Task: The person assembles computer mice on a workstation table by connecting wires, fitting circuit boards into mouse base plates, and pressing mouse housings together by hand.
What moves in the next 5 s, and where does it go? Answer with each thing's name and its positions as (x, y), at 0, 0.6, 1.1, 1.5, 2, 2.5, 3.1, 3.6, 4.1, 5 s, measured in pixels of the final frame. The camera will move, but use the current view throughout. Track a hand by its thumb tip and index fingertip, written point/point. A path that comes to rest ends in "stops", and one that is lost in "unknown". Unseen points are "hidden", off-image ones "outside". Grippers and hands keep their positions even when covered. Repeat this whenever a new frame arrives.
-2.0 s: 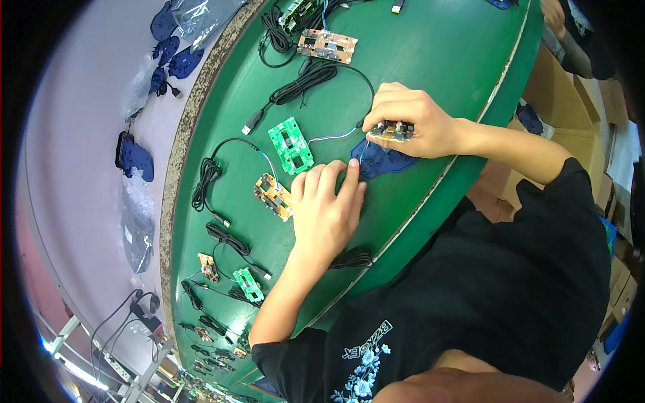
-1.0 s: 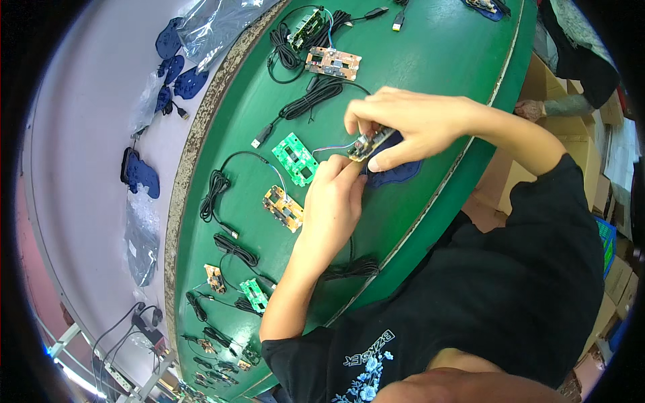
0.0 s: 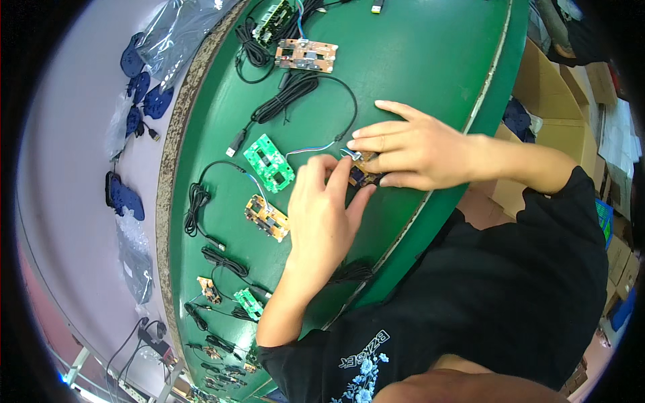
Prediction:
orange-green circuit board with USB cable: (363, 169) (376, 162) (385, 161) (389, 161) (392, 155) (392, 152) (398, 158) (391, 157) (395, 154) (523, 50)
blue mouse base plate: (381, 163) (391, 155) (398, 156) (405, 157) (411, 156) (414, 153) (415, 162) (410, 162) (416, 160) (532, 72)
left hand: (365, 191)/(346, 160) (370, 190)/(353, 160) (376, 189)/(361, 160) (381, 191)/(368, 160) (387, 187)/(371, 158) (391, 185)/(373, 154) (394, 189)/(377, 159) (391, 190)/(369, 161) (388, 188)/(367, 159) (293, 269)/(282, 264)
right hand: (387, 173)/(372, 161) (405, 160)/(386, 141) (411, 153)/(398, 143) (416, 157)/(398, 142) (410, 153)/(403, 140) (410, 146)/(408, 132) (430, 154)/(411, 139) (416, 152)/(410, 139) (417, 180)/(409, 142) (147, 119)/(134, 107)

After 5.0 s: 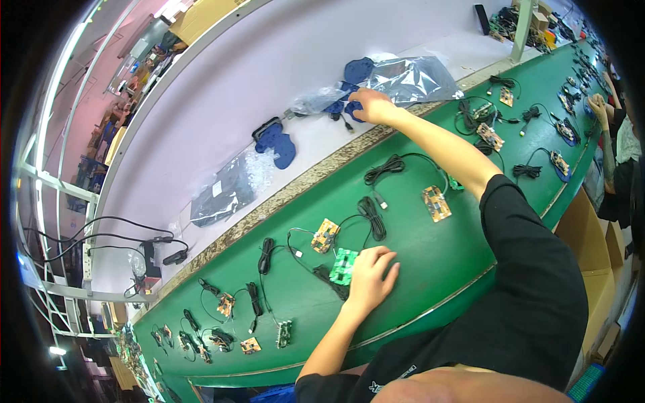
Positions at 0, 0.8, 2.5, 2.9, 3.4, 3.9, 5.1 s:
blue mouse base plate: (356, 110) (419, 271) (424, 258) (427, 255) (440, 241) stops
green circuit board with USB cable: (455, 182) (455, 182) (455, 182) (455, 182) (455, 182) (455, 182) (467, 129)
left hand: (395, 266)/(394, 254) (413, 290)/(410, 264) (416, 275)/(413, 242) (423, 270)/(419, 237) (443, 275)/(421, 273) (438, 246)/(435, 245) (390, 240)/(377, 256)
right hand: (354, 113)/(349, 99) (421, 268)/(402, 245) (443, 246)/(441, 241) (435, 250)/(435, 245) (405, 269)/(394, 240) (399, 253)/(396, 229) (468, 148)/(464, 122)

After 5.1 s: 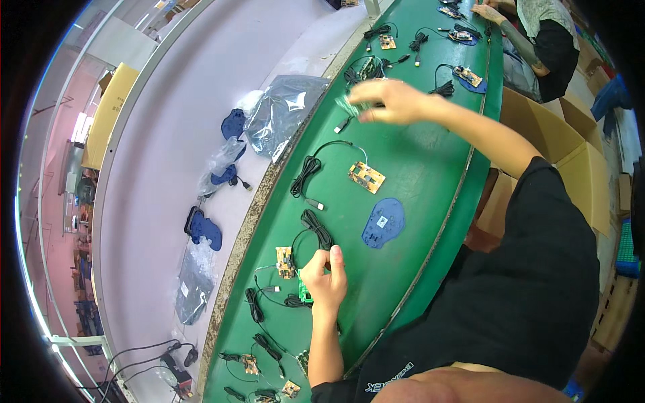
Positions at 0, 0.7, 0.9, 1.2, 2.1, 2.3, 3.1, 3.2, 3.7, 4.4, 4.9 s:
blue mouse base plate: (383, 223) (383, 223) (383, 223) (383, 223) (388, 222) (387, 224) (384, 231) (384, 230) (389, 237) stops
green circuit board with USB cable: (351, 104) (307, 255) (359, 290) (392, 299) (403, 257) (406, 259) (411, 258) (411, 258) (387, 273) (422, 257) (381, 214)
left hand: (336, 244)/(336, 263) (290, 273)/(313, 248) (334, 277)/(346, 271) (365, 304)/(375, 304) (386, 270)/(384, 267) (389, 271)/(387, 266) (395, 269)/(391, 266) (395, 269)/(392, 266) (394, 287)/(390, 286) (384, 289)/(391, 281) (375, 258)/(373, 247)
right hand: (362, 119)/(346, 100) (235, 274)/(260, 215) (353, 279)/(356, 260) (400, 291)/(379, 268) (400, 210)/(406, 203) (410, 207)/(402, 208) (400, 221)/(399, 217) (399, 222)/(398, 218) (421, 269)/(409, 238) (415, 266)/(423, 256) (374, 240)/(367, 224)

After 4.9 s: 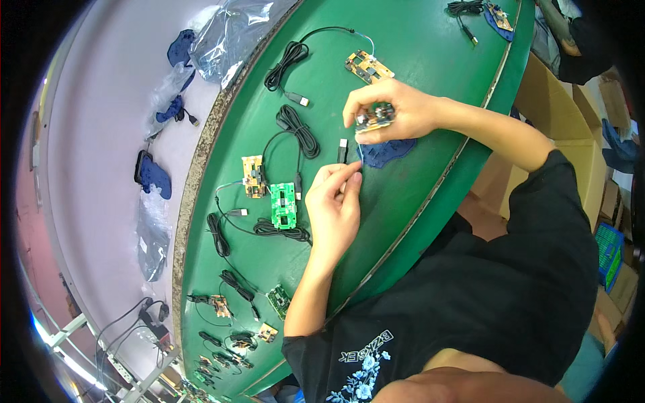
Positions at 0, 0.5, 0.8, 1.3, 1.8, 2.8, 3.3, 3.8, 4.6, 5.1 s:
blue mouse base plate: (386, 150) (386, 150) (386, 150) (386, 150) (386, 150) (386, 150) (383, 153) (398, 151) (410, 150) (418, 150)
green circuit board with USB cable: (374, 118) (377, 116) (374, 123) (368, 158) (371, 163) (377, 148) (396, 155) (395, 149) (401, 147) (410, 145)
left hand: (360, 173)/(358, 160) (365, 163)/(362, 157) (359, 178)/(362, 164) (358, 217)/(363, 192) (362, 192)/(362, 184) (384, 181)/(382, 174) (377, 171)/(377, 147) (382, 169)/(380, 144) (395, 175)/(374, 147) (401, 172)/(383, 143)
right hand: (364, 148)/(355, 129) (360, 137)/(355, 122) (358, 140)/(353, 126) (355, 171)/(352, 153) (363, 168)/(364, 155) (391, 146)/(370, 125) (417, 166)/(405, 150) (416, 164)/(404, 149) (421, 155)/(403, 137) (425, 149)/(405, 132)

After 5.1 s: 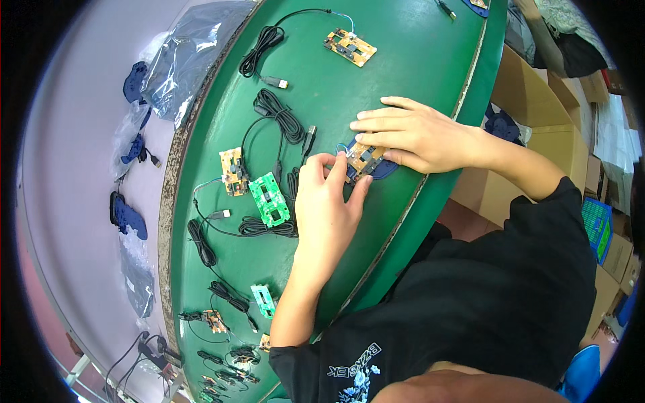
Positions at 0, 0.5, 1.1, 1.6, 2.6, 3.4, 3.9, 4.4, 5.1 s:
blue mouse base plate: (375, 161) (377, 150) (357, 166) (362, 170) (367, 166) (356, 175) (460, 105) stops
green circuit board with USB cable: (363, 160) (368, 156) (347, 176) (346, 173) (350, 170) (342, 180) (451, 107) stops
blue mouse base plate: (133, 149) (133, 149) (133, 149) (133, 149) (133, 149) (133, 149) (133, 149) (122, 155) (316, 226)
left hand: (364, 180)/(342, 153) (366, 185)/(346, 158) (346, 204)/(324, 178) (347, 195)/(325, 172) (351, 192)/(331, 171) (351, 192)/(328, 172) (313, 269)/(303, 261) (308, 260)/(296, 254) (352, 253)/(344, 244)
right hand: (386, 154)/(364, 139) (396, 152)/(370, 139) (371, 170)/(349, 156) (358, 164)/(352, 151) (363, 160)/(360, 151) (363, 183)/(339, 159) (228, 160)/(210, 159) (127, 170)/(137, 151) (141, 212)/(132, 205)

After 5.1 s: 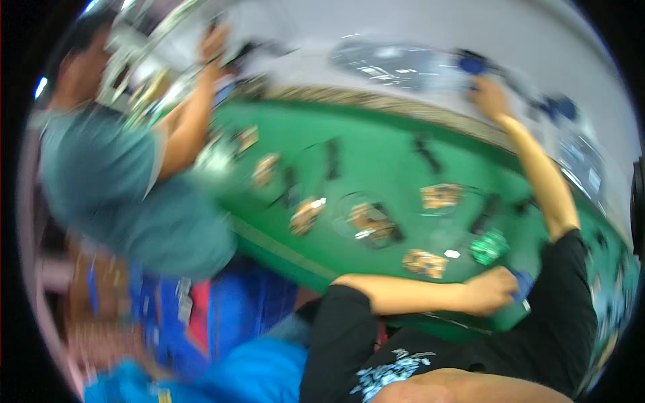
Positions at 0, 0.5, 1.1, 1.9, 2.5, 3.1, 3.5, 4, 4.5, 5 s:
blue mouse base plate: (522, 285) (528, 276) (520, 278) (497, 282) (497, 283) (503, 282) (512, 308) stops
green circuit board with USB cable: (564, 267) (564, 267) (564, 267) (564, 267) (564, 267) (607, 236) (569, 283) (519, 324) (529, 316) (520, 270)
left hand: (502, 315)/(512, 308) (510, 293)/(512, 291) (496, 294)/(514, 291) (485, 291)/(507, 267) (486, 292)/(507, 270) (499, 286)/(512, 265) unknown
right hand: (491, 94)/(493, 82) (535, 173)/(534, 165) (528, 302)/(531, 294) (522, 307)/(526, 304) (504, 288)/(507, 281) (592, 246)/(604, 223) unknown

